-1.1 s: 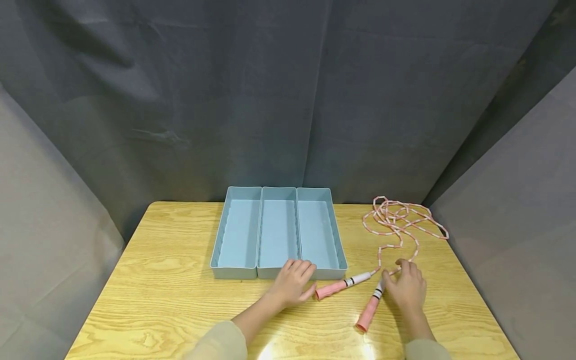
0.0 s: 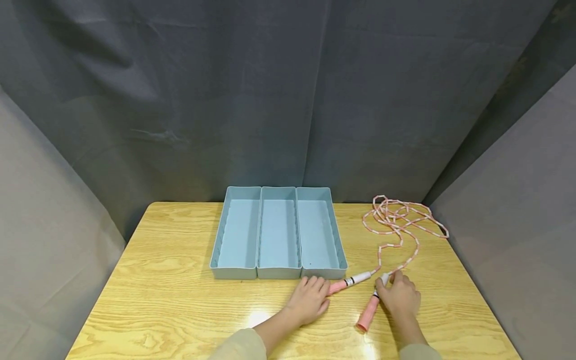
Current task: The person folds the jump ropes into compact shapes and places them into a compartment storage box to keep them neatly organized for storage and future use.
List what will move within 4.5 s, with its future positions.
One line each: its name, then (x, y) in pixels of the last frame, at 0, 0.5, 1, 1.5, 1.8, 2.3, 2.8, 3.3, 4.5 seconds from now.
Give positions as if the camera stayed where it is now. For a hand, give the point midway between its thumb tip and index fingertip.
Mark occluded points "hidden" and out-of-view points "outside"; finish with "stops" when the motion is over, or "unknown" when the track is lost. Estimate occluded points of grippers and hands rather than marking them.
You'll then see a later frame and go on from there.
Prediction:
pink and white jump rope: (379, 268) (378, 268) (378, 268) (378, 269) (378, 269) (377, 268) (378, 267) (375, 266) (363, 268)
left hand: (337, 288) (340, 288) (342, 286) (341, 288) (341, 288) (341, 288) (343, 288) (348, 285) (350, 279)
right hand: (391, 277) (389, 276) (392, 274) (393, 273) (393, 275) (395, 273) (399, 271) (396, 268) (381, 258)

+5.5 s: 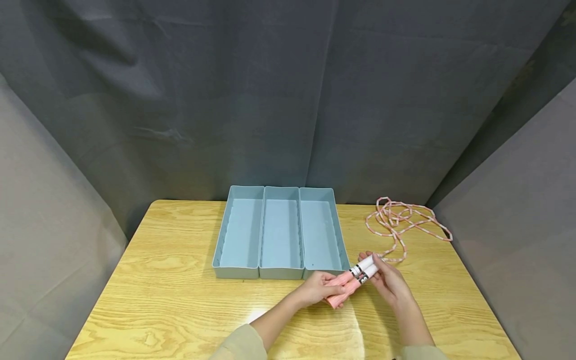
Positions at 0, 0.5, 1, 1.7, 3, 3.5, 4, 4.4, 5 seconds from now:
pink and white jump rope: (361, 273) (358, 273) (358, 271) (352, 272) (346, 271) stops
left hand: (353, 285) (352, 285) (354, 286) (352, 284) (342, 288) stops

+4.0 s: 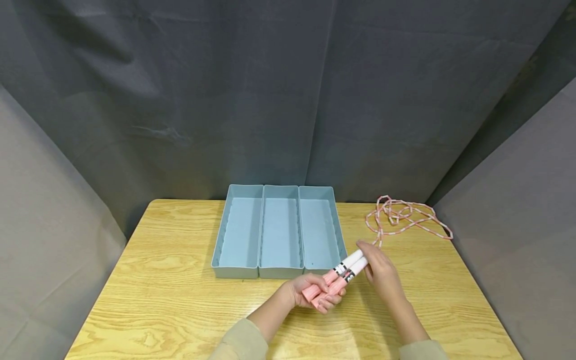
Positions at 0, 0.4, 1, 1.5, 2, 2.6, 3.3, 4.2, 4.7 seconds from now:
pink and white jump rope: (346, 272) (346, 274) (346, 272) (345, 270) (345, 266) (345, 263) (341, 256) (329, 245) (320, 236)
left hand: (342, 290) (341, 291) (339, 290) (338, 289) (340, 286) (340, 285) (337, 278) (328, 266) (322, 257)
right hand: (369, 251) (369, 250) (370, 250) (370, 250) (368, 250) (366, 252) (361, 261) (349, 266) (341, 271)

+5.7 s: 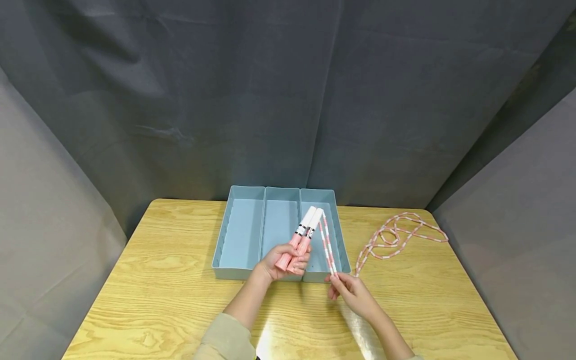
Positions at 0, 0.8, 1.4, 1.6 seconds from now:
pink and white jump rope: (307, 232) (296, 227) (290, 219) (289, 219)
left hand: (310, 251) (301, 246) (295, 238) (295, 238)

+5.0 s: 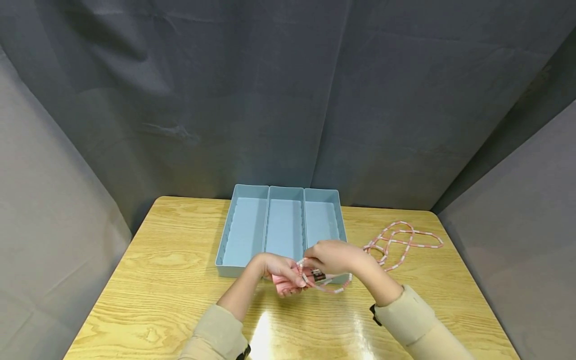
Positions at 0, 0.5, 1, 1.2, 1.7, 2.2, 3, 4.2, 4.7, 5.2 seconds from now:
pink and white jump rope: (312, 276) (313, 276) (314, 277) (315, 277) (316, 276) (315, 276) (315, 274) (315, 268) (313, 260) (312, 254)
left hand: (314, 286) (317, 281) (319, 284) (317, 284) (316, 286) (315, 287) (311, 286) (310, 279) (310, 274) (310, 269)
right hand: (317, 264) (314, 262) (314, 262) (315, 261) (318, 258) (323, 256) (329, 258) (333, 265) (334, 264) (330, 268)

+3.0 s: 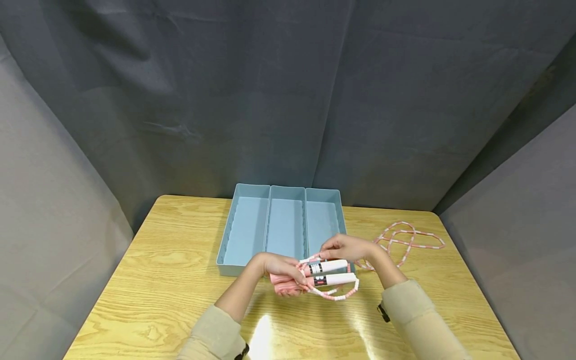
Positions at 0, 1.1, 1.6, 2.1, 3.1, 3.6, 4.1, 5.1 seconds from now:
pink and white jump rope: (316, 274) (316, 267) (314, 260) (313, 254) (310, 245) (306, 241) (301, 237) (296, 234)
left hand: (312, 286) (311, 278) (311, 273) (311, 269) (310, 261) (308, 257) (305, 252) (299, 249)
right hand: (330, 257) (334, 265) (335, 264) (331, 267) (328, 269) (328, 269) (330, 270) (337, 270)

